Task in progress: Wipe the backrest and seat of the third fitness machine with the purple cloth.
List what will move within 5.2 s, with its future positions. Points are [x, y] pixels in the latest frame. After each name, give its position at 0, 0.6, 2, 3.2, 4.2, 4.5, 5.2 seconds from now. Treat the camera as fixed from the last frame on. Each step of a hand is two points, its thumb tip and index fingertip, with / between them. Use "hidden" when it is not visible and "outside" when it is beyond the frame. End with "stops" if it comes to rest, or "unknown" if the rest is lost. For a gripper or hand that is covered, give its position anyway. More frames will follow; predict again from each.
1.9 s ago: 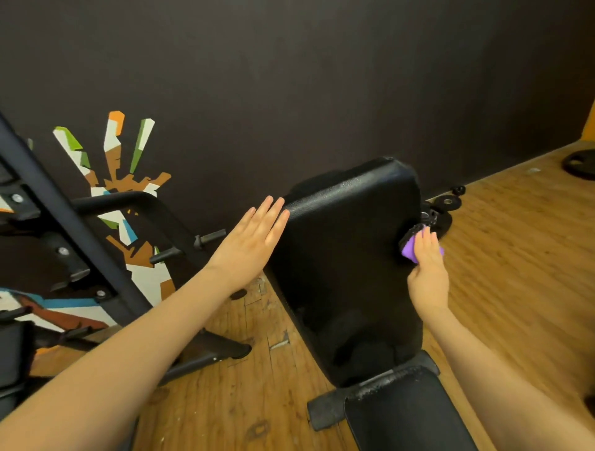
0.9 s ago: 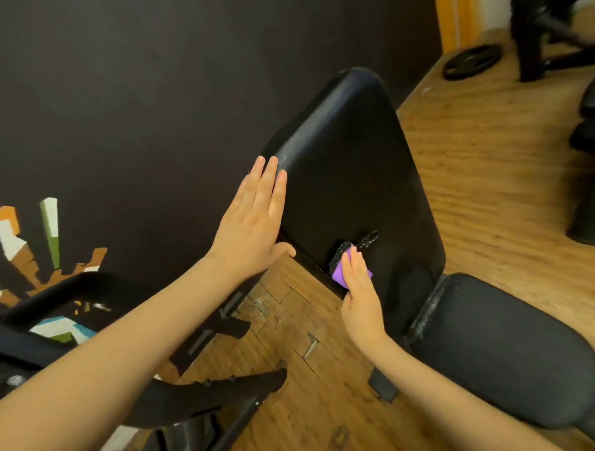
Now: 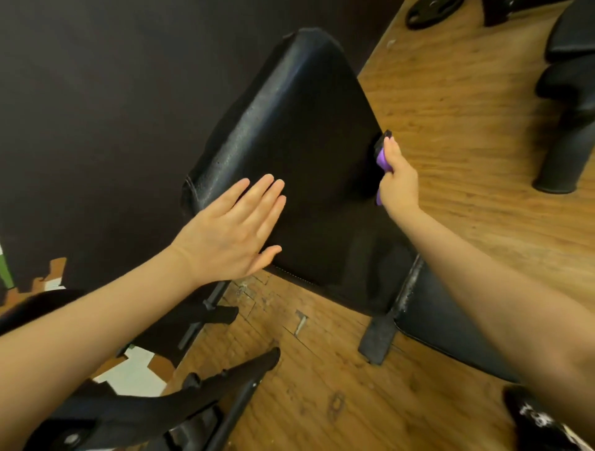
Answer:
purple cloth with black loop: [384, 162] [344, 250] [385, 256] [393, 179] [379, 212] [390, 166] [351, 273]
left hand: [280, 236]/[274, 185] [274, 226]/[272, 189] [270, 224]/[272, 188] [306, 248]/[290, 211] [326, 268]/[309, 240] [328, 267]/[312, 240] [352, 300]/[315, 263]
right hand: [390, 177]/[388, 144] [353, 272]/[343, 234] [396, 280]/[384, 246] [390, 191]/[397, 162] [387, 219]/[371, 214] [400, 177]/[390, 156] [355, 289]/[335, 280]

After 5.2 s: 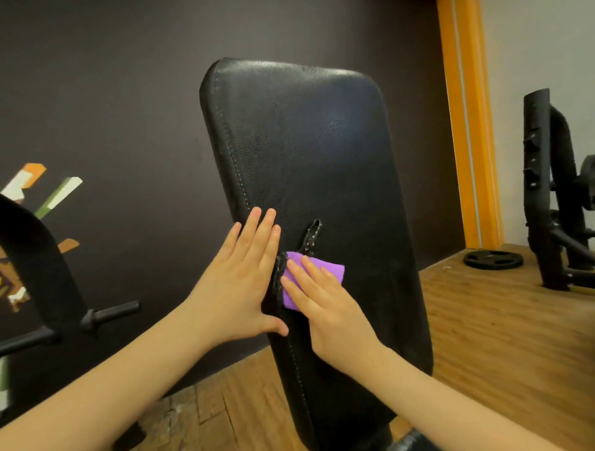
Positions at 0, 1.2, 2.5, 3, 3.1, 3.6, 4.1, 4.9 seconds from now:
purple cloth with black loop: [308, 278] [370, 277] [308, 315] [381, 315] [417, 307] [318, 360] [427, 319] [398, 330]
left hand: [290, 325]/[274, 224] [299, 356]/[278, 256] [282, 393]/[276, 270] [303, 372]/[276, 271] [305, 367]/[276, 273] [271, 385]/[269, 279] [307, 373]/[276, 273] [307, 374]/[280, 275]
right hand: [302, 311]/[284, 273] [382, 304]/[372, 264] [306, 343]/[282, 308] [403, 334]/[362, 312] [428, 344]/[398, 305] [335, 402]/[294, 376] [441, 358]/[412, 316] [421, 352]/[397, 316]

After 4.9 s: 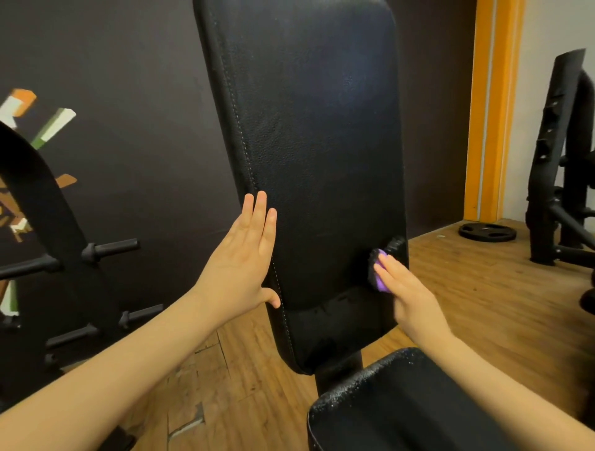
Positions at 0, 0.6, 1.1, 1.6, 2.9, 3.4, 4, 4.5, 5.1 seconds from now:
purple cloth with black loop: [380, 271] [338, 304] [414, 277] [381, 289] [430, 279] [377, 311] [301, 344] [426, 299] [326, 357]
left hand: [289, 297]/[270, 203] [289, 305]/[274, 209] [293, 305]/[276, 210] [293, 305]/[276, 210] [278, 345]/[269, 241] [290, 327]/[282, 231] [291, 315]/[283, 232] stops
right hand: [399, 292]/[381, 257] [360, 336]/[320, 313] [423, 309]/[404, 274] [395, 312]/[380, 275] [435, 296]/[426, 263] [377, 335]/[383, 292] [338, 397]/[291, 364] [434, 322]/[418, 283] [332, 410]/[303, 361]

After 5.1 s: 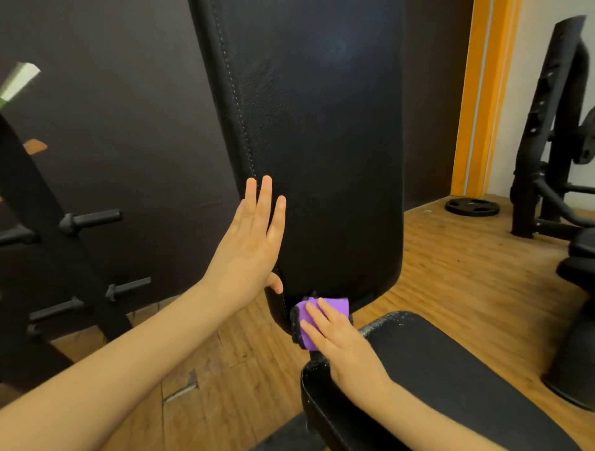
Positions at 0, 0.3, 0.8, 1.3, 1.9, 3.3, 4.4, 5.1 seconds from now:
purple cloth with black loop: [320, 320] [364, 295] [315, 315] [365, 263] [277, 76] [307, 260] [333, 295] outside
left hand: [286, 279]/[278, 192] [288, 279]/[276, 191] [287, 280]/[277, 193] [292, 282]/[282, 192] [255, 137]/[195, 6] [252, 140]/[200, 23] [250, 145]/[215, 57] [259, 44]/outside
right hand: [325, 369]/[297, 323] [372, 317]/[348, 299] [339, 343]/[304, 325] [371, 271]/[356, 250] [247, 114]/[268, 41] [321, 325]/[274, 265] [340, 339]/[300, 304] outside

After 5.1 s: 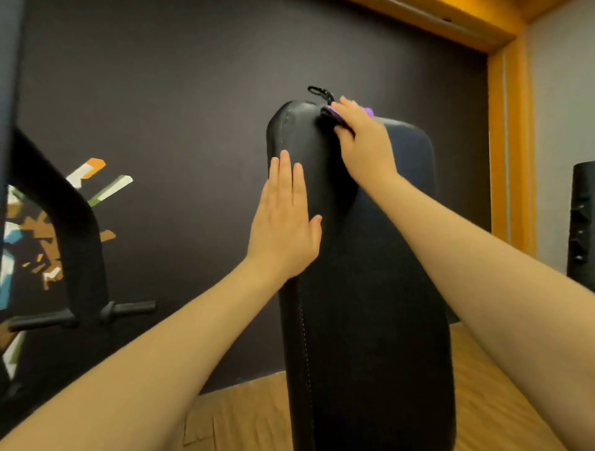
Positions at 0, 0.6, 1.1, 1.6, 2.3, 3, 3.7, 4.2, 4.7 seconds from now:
purple cloth with black loop: [347, 116] [355, 118] [360, 212] [367, 214] [371, 272] [385, 358] outside outside [406, 328]
left hand: [317, 213]/[290, 159] [323, 237]/[299, 190] [318, 238]/[296, 194] [319, 238]/[298, 194] [318, 261]/[303, 215] [325, 312]/[308, 264] [340, 350]/[327, 295] [343, 354]/[328, 298] [338, 347]/[329, 291]
right hand: [344, 129]/[337, 102] [349, 136]/[340, 111] [355, 226]/[341, 203] [343, 226]/[346, 202] [351, 283]/[351, 252] [360, 373]/[358, 341] outside/[355, 444] outside [401, 357]/[398, 320]

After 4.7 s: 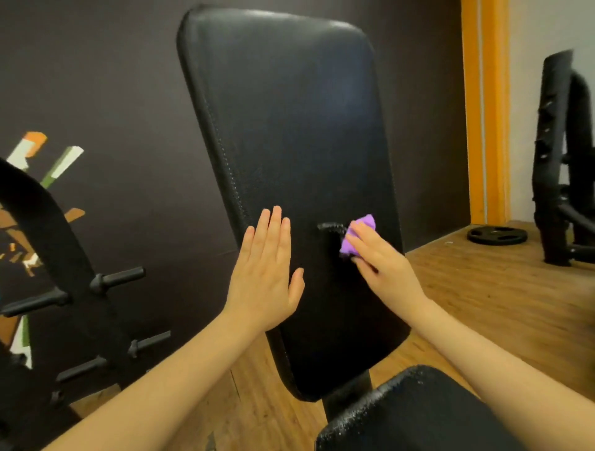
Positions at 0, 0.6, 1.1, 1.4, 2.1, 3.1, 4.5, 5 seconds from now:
purple cloth with black loop: [358, 237] [312, 35] [325, 98] [354, 234] [369, 318] [383, 336] [338, 73] [329, 39]
left hand: [294, 263]/[278, 214] [268, 143]/[231, 96] [262, 146]/[226, 98] [262, 145]/[226, 98] [263, 148]/[228, 101] [263, 151]/[230, 104] [263, 156]/[231, 109] [263, 150]/[230, 107]
right hand: [356, 263]/[349, 231] [304, 49]/[299, 24] [317, 112]/[314, 85] [337, 250]/[346, 216] [353, 338]/[358, 302] [366, 340]/[386, 320] [334, 88]/[323, 54] [332, 61]/[316, 34]

